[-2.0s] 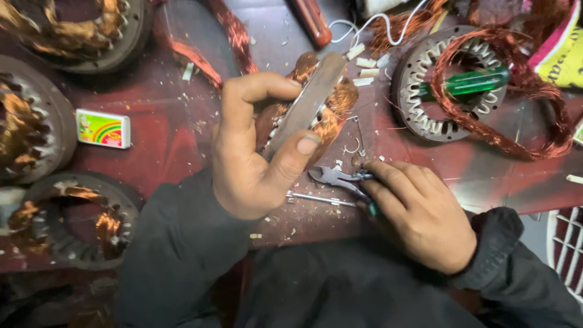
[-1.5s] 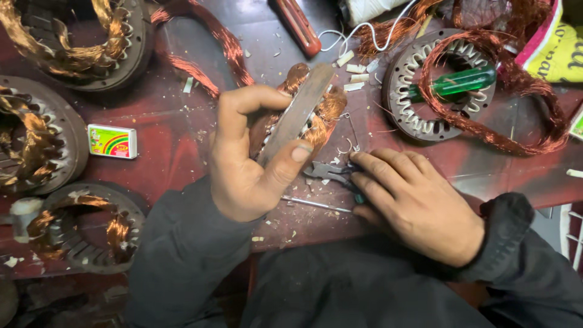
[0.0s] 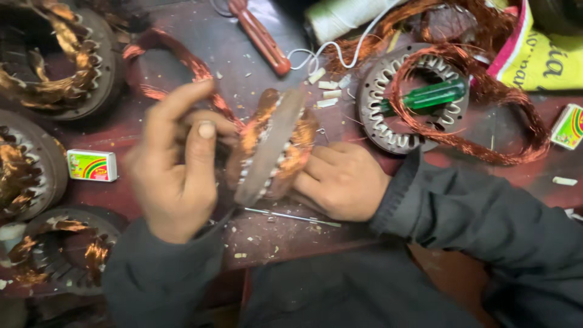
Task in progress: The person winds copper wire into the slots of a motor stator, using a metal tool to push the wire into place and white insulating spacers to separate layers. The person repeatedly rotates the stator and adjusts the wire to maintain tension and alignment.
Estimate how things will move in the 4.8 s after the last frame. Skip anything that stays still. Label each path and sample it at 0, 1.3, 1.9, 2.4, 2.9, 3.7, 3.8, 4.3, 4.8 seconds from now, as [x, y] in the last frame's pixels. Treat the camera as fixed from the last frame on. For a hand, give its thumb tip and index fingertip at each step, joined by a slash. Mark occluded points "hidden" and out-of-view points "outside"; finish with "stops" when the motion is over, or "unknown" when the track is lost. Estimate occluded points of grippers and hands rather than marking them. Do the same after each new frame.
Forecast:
motor stator with copper windings: [271, 146] [248, 173] [249, 181] [248, 188] [247, 192] [260, 194] [261, 193] [249, 196] [257, 197]
reddish copper wire coil: [173, 73] [158, 155] [167, 173] [176, 169] [153, 183] [155, 203] [152, 205] [172, 205] [180, 206]
left hand: [217, 128]/[216, 95] [253, 161]/[239, 119] [244, 161]/[236, 127] [245, 163]/[241, 128] [245, 168]/[233, 130] [251, 165]/[246, 134] [249, 166]/[242, 133] [243, 171]/[224, 119] [257, 181]/[238, 133]
right hand: [295, 197]/[293, 178] [283, 166]/[289, 151] [284, 169]/[289, 151] [289, 169]/[291, 161] [278, 172]/[286, 142] [273, 166]/[272, 141] [276, 167]/[272, 139] [288, 170]/[292, 160] [284, 171]/[291, 158]

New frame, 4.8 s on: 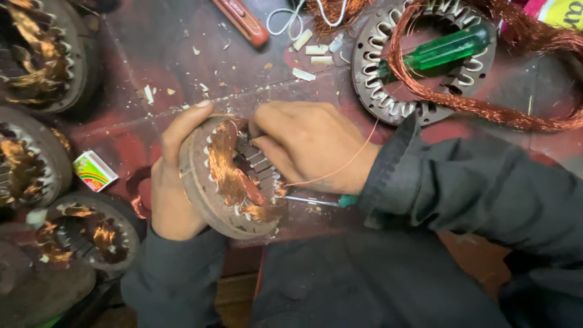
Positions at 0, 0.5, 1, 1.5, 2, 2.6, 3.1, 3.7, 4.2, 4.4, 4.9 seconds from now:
motor stator with copper windings: [231, 177] [233, 178] [229, 180] [231, 171] [221, 135] [207, 122] [171, 116] [167, 123] [160, 131] [186, 133] [192, 121]
reddish copper wire coil: [139, 193] [136, 191] [139, 191] [149, 195] [193, 204] [252, 215] [276, 162] [370, 158] [347, 166] [276, 202] [373, 128]
left hand: [235, 158]/[198, 109] [237, 158]/[206, 120] [230, 155]/[199, 120] [232, 149]/[204, 111] [219, 150]/[174, 104] [222, 186]/[101, 85] [176, 151]/[106, 65] [199, 147]/[110, 76] [180, 157]/[98, 83] [214, 163]/[118, 97] [225, 155]/[133, 95]
right hand: [258, 147]/[264, 132] [265, 143]/[262, 128] [268, 146]/[269, 136] [260, 151]/[262, 135] [254, 175]/[241, 108] [243, 116]/[214, 69] [288, 236]/[279, 194] [430, 214]/[403, 186] [444, 274]/[404, 217] [292, 252]/[262, 235] [296, 139]/[280, 108]

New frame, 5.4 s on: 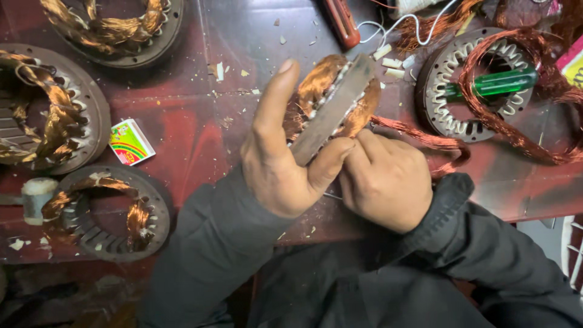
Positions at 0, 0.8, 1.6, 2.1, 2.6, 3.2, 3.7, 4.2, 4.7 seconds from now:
motor stator with copper windings: [332, 108] [340, 118] [341, 120] [333, 121] [338, 122] [335, 125] [329, 124] [332, 123] [334, 128]
reddish copper wire coil: [421, 146] [448, 156] [433, 149] [431, 151] [426, 148] [426, 151] [423, 150] [426, 156] [428, 158]
left hand: [347, 147]/[277, 81] [355, 155]/[287, 87] [344, 154]/[295, 98] [335, 166]/[288, 93] [332, 165]/[294, 103] [334, 163]/[297, 102] [330, 165]/[286, 101] [328, 165]/[283, 95] [331, 166]/[290, 100]
right hand: [341, 161]/[346, 148] [344, 149]/[348, 128] [333, 154]/[336, 127] [335, 155]/[337, 128] [334, 158]/[337, 137] [330, 160]/[337, 133] [364, 176]/[365, 157] [338, 159]/[337, 145] [345, 163]/[341, 143]

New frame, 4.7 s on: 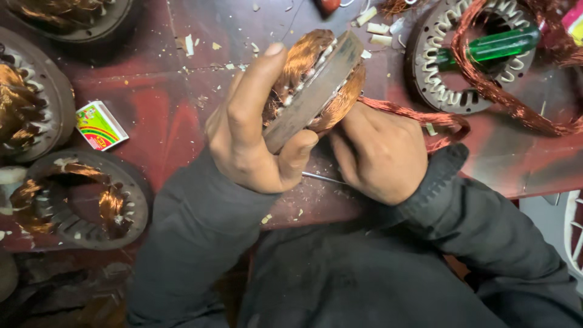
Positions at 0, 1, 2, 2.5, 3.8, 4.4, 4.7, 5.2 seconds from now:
motor stator with copper windings: [313, 91] [303, 83] [305, 86] [289, 47] [288, 118] [295, 142] [291, 151] [289, 160]
reddish copper wire coil: [424, 124] [415, 117] [385, 147] [361, 169] [256, 199] [264, 211] [263, 209] [281, 207]
left hand: [312, 137]/[259, 60] [309, 130]/[251, 52] [299, 139]/[256, 37] [267, 65]/outside [277, 103]/[289, 36] [294, 132]/[308, 68] [289, 138]/[298, 77] [283, 144]/[286, 95]
right hand: [334, 134]/[328, 111] [311, 124]/[313, 104] [392, 155]/[407, 110] [370, 78]/[372, 28] [372, 140]/[358, 115] [316, 127]/[325, 83] [308, 137]/[318, 86] [317, 126]/[311, 65]

